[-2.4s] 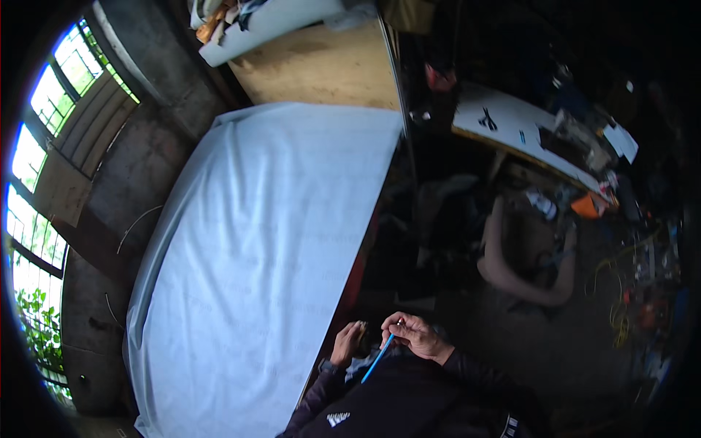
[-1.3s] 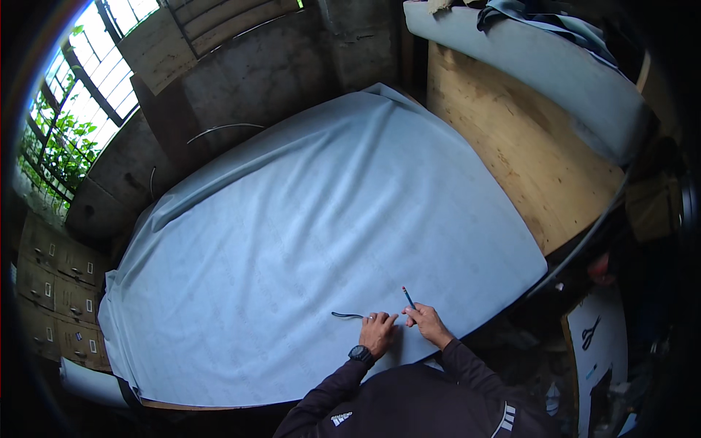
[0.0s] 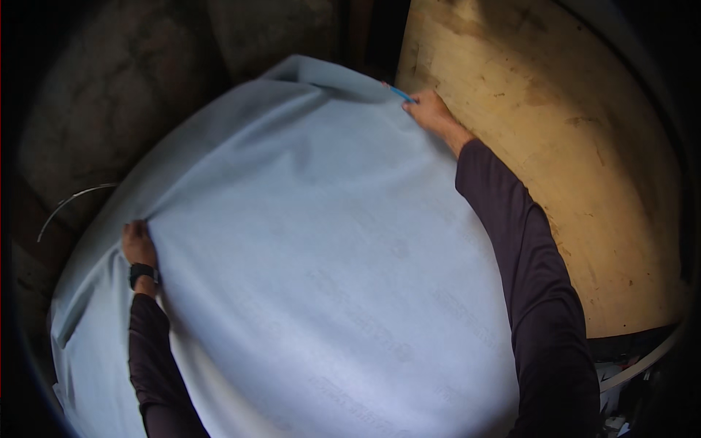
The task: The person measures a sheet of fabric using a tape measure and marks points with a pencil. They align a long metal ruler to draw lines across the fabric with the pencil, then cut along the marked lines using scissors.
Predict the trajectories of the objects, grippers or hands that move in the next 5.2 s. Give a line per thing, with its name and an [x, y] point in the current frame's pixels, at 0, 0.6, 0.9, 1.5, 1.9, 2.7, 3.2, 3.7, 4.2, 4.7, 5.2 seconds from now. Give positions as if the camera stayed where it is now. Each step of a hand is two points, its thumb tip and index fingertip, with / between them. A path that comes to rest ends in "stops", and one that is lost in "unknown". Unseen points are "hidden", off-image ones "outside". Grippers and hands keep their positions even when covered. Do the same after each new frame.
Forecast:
blue pencil: [401, 94] [420, 349] [546, 368] [565, 326] [573, 317] outside outside outside hidden hidden hidden
light grey fabric sheet: [312, 257] [314, 253] [335, 306] [283, 321] [272, 359] [176, 426] [156, 434] [141, 413] [145, 408] [141, 413] [154, 416]
left hand: [142, 222]/[141, 222] [166, 261]/[150, 245] outside outside outside outside outside unknown
right hand: [403, 104]/[406, 103] [439, 334]/[435, 328] [544, 379]/[544, 383] [566, 338]/[564, 332] [570, 332]/[569, 328] outside unknown

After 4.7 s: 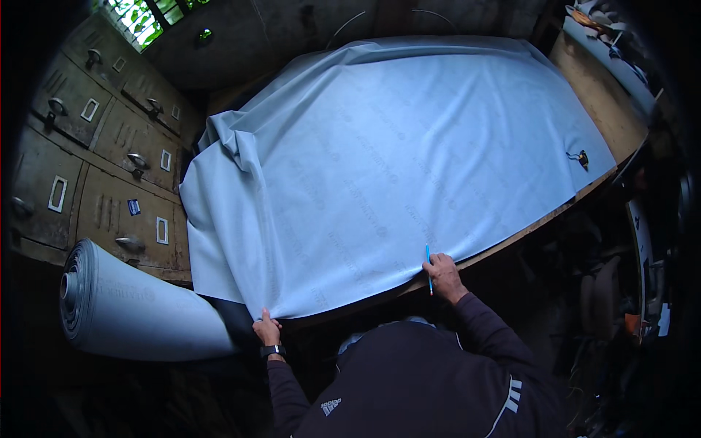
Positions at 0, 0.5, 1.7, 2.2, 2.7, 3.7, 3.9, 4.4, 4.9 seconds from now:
blue pencil: [429, 268] [370, 287] [329, 309] [349, 317] hidden hidden [546, 304] [588, 181] [568, 146]
black and yellow tape measure: [582, 160] [582, 160] [582, 160] [582, 160] [582, 160] [582, 160] [582, 160] [582, 160] [572, 144]
light grey fabric sheet: [378, 164] [427, 162] [428, 154] [433, 156] [434, 143] stops
left hand: [263, 306]/[274, 319] [264, 241]/[265, 244] [235, 163]/[238, 151] [267, 166]/[257, 151] [366, 236]/[368, 212] [502, 231]/[503, 218] [528, 224]/[528, 212] [554, 193]/[551, 180] [549, 157]/[545, 146]
right hand: [431, 271]/[428, 268] [369, 296]/[370, 291] [323, 315]/[325, 310] [342, 317]/[346, 315] [398, 376]/[400, 379] [517, 322]/[518, 328] [540, 294]/[545, 297] [580, 183]/[588, 175] [565, 154]/[567, 141]

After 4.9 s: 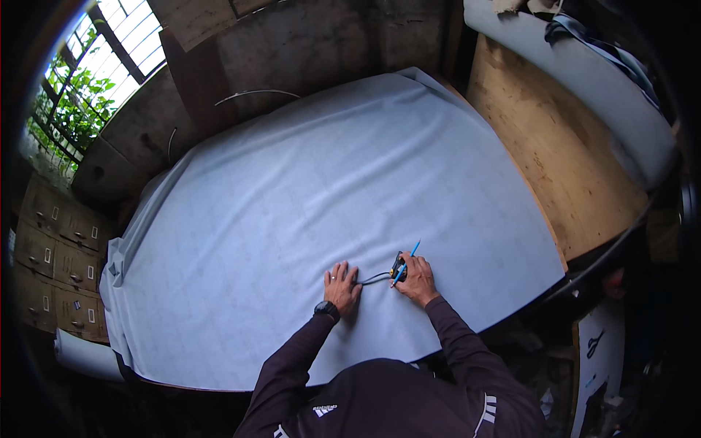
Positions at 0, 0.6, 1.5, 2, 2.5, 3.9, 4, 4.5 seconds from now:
blue pencil: [405, 264] [418, 136] [359, 323] [252, 422] outside [164, 326] [162, 331] [162, 346]
black and yellow tape measure: [400, 268] [414, 137] [351, 328] [255, 428] outside [186, 406] [178, 394] [173, 395]
light grey fabric sheet: [329, 224] [341, 211] [186, 296] stops
left hand: [360, 286]/[355, 268] [346, 169]/[329, 159] [268, 382]/[254, 383] [247, 419]/[257, 411] outside [185, 403]/[190, 404] [178, 389]/[183, 391] [174, 390]/[179, 392]
right hand: [394, 281]/[403, 257] [408, 145]/[420, 130] [356, 339]/[347, 312] [259, 436]/[242, 418] outside [159, 327]/[159, 320] [162, 336]/[158, 327] [163, 350]/[155, 343]

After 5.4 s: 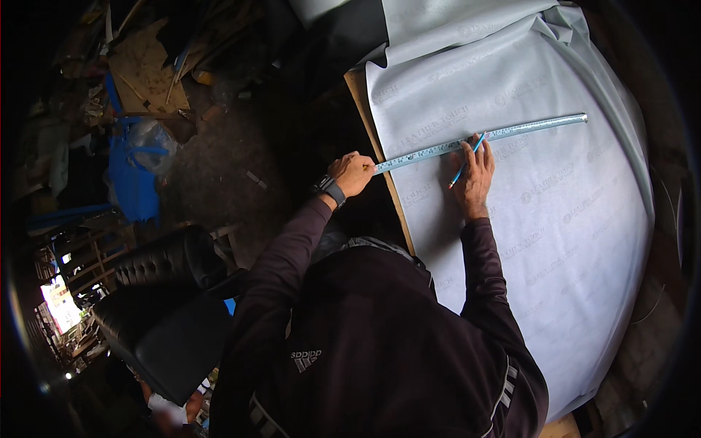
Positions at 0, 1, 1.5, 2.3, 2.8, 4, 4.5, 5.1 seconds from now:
blue pencil: [468, 161] [466, 160] [464, 160] [463, 160] [462, 160] [589, 145] [596, 130] [593, 125]
black and yellow tape measure: [365, 172] [364, 176] [360, 174] [365, 171] [363, 173] [344, 173] stops
left hand: [374, 168]/[370, 169] [378, 170]/[369, 173] [373, 170]/[365, 172] [381, 167]/[367, 172] [378, 166]/[364, 173] [359, 165]/[346, 167] stops
right hand: [457, 155]/[465, 143] [456, 155]/[464, 145] [452, 156]/[461, 148] [451, 156]/[462, 145] [450, 156]/[460, 147] [593, 136]/[587, 129] [596, 123]/[587, 123] [592, 119]/[593, 120]

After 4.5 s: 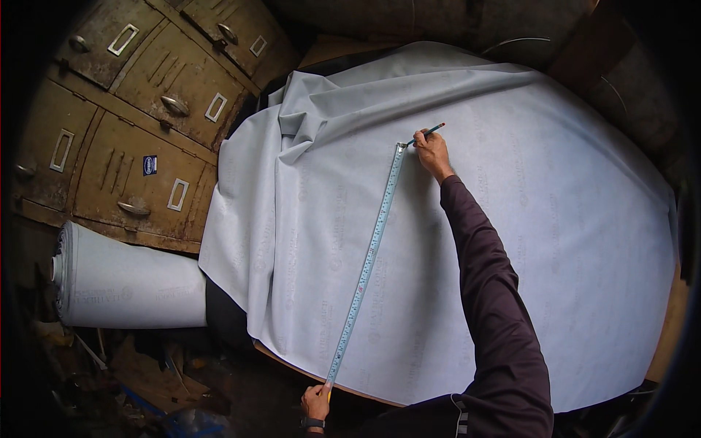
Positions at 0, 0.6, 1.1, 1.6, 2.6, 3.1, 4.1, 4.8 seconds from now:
blue pencil: [425, 135] [418, 137] [520, 374] outside [581, 429] [602, 418] [627, 365] [628, 364]
black and yellow tape measure: [326, 394] [327, 394] [344, 419] [420, 433] [558, 408] [586, 399] [592, 401] [591, 403]
left hand: [328, 384]/[325, 389] [329, 383]/[324, 387] [351, 413]/[349, 416] [431, 426]/[423, 429] [570, 400]/[560, 402] [594, 388]/[587, 395] stops
right hand: [417, 131]/[415, 140] [412, 136]/[414, 132] [520, 367]/[522, 361] outside [581, 425]/[582, 424] [604, 414]/[603, 412] [626, 364]/[628, 358] [625, 364]/[629, 357]

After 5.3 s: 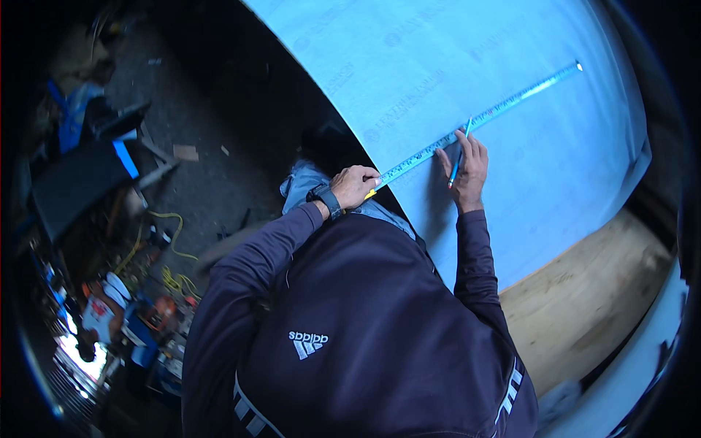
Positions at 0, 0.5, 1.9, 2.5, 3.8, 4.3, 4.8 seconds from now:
blue pencil: [461, 152] [460, 153] [585, 84] [588, 89] hidden [406, 317] hidden
black and yellow tape measure: [366, 194] [368, 197] [332, 192] [333, 193] [332, 137] [330, 80] [409, 78]
left hand: [377, 181]/[374, 179] [377, 184]/[377, 180] [345, 180]/[341, 176] [347, 181]/[343, 178] [355, 119]/[347, 132] [368, 71]/[347, 80] [425, 92]/[415, 81]
right hand: [443, 149]/[460, 131] [443, 152]/[456, 132] [584, 76]/[578, 77] [586, 78]/[578, 77] [419, 261]/[427, 258] [422, 311]/[416, 320] [462, 313]/[459, 314]

